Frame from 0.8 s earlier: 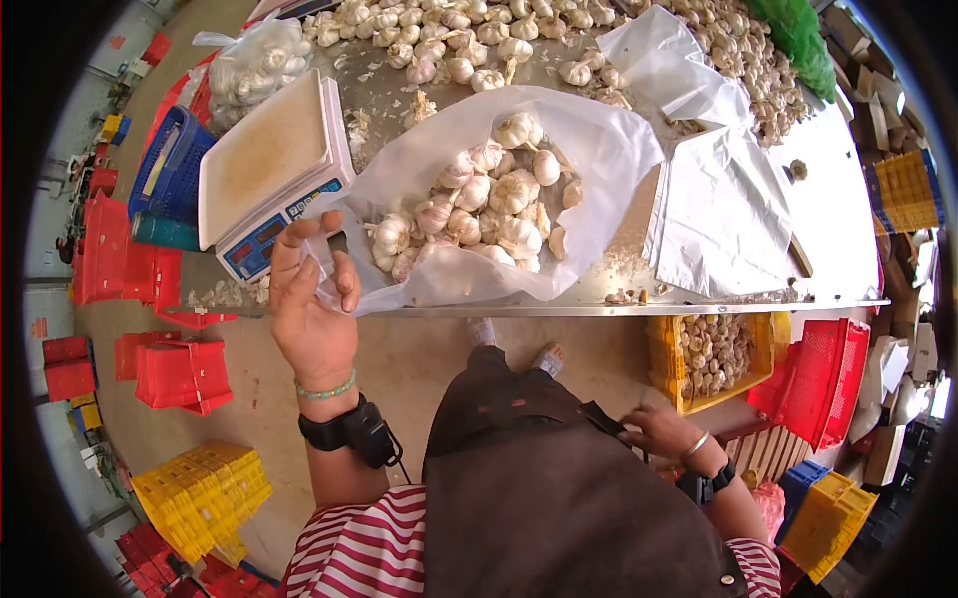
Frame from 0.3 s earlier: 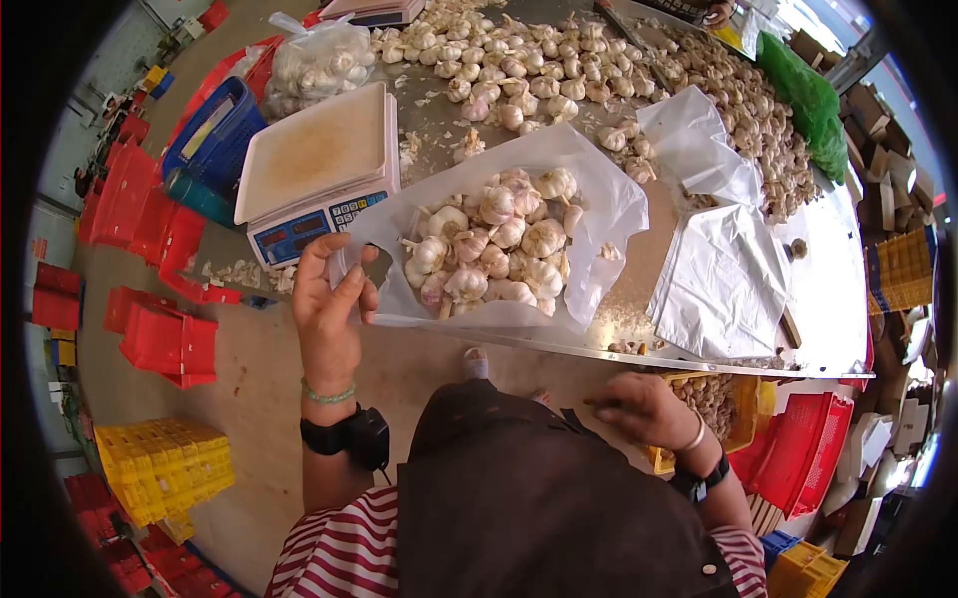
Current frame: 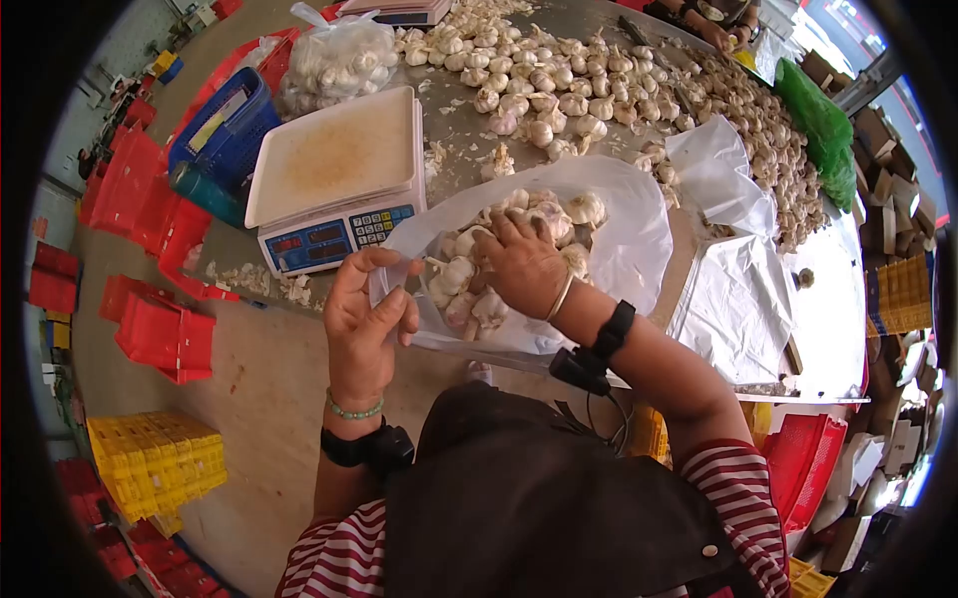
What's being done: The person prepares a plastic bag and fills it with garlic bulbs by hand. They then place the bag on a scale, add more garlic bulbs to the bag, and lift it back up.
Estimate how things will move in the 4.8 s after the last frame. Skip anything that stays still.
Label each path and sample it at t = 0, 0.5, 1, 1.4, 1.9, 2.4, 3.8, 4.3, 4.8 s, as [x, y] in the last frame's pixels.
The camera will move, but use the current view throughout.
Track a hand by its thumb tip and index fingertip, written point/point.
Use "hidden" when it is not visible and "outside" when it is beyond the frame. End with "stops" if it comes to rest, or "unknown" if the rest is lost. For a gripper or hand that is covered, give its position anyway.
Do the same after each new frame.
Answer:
translucent plastic bag of garlic bulbs: [524, 257] [545, 239] [843, 251] [741, 283] [705, 315] [707, 326] [592, 283] [624, 260] [756, 231]
left hand: [397, 287]/[392, 253] [406, 197]/[418, 177] [862, 230]/[848, 152] [709, 267]/[665, 198] [645, 358]/[604, 275] [615, 339]/[600, 265] [389, 318]/[415, 266] [447, 258]/[441, 225] [806, 180]/[788, 124]
right hand: [489, 273]/[486, 235] [621, 270]/[617, 233] [706, 334]/[712, 309] [712, 302]/[708, 275] [604, 306]/[598, 254] [600, 352]/[589, 325] [714, 229]/[696, 219] [749, 265]/[733, 252] [788, 279]/[777, 264]

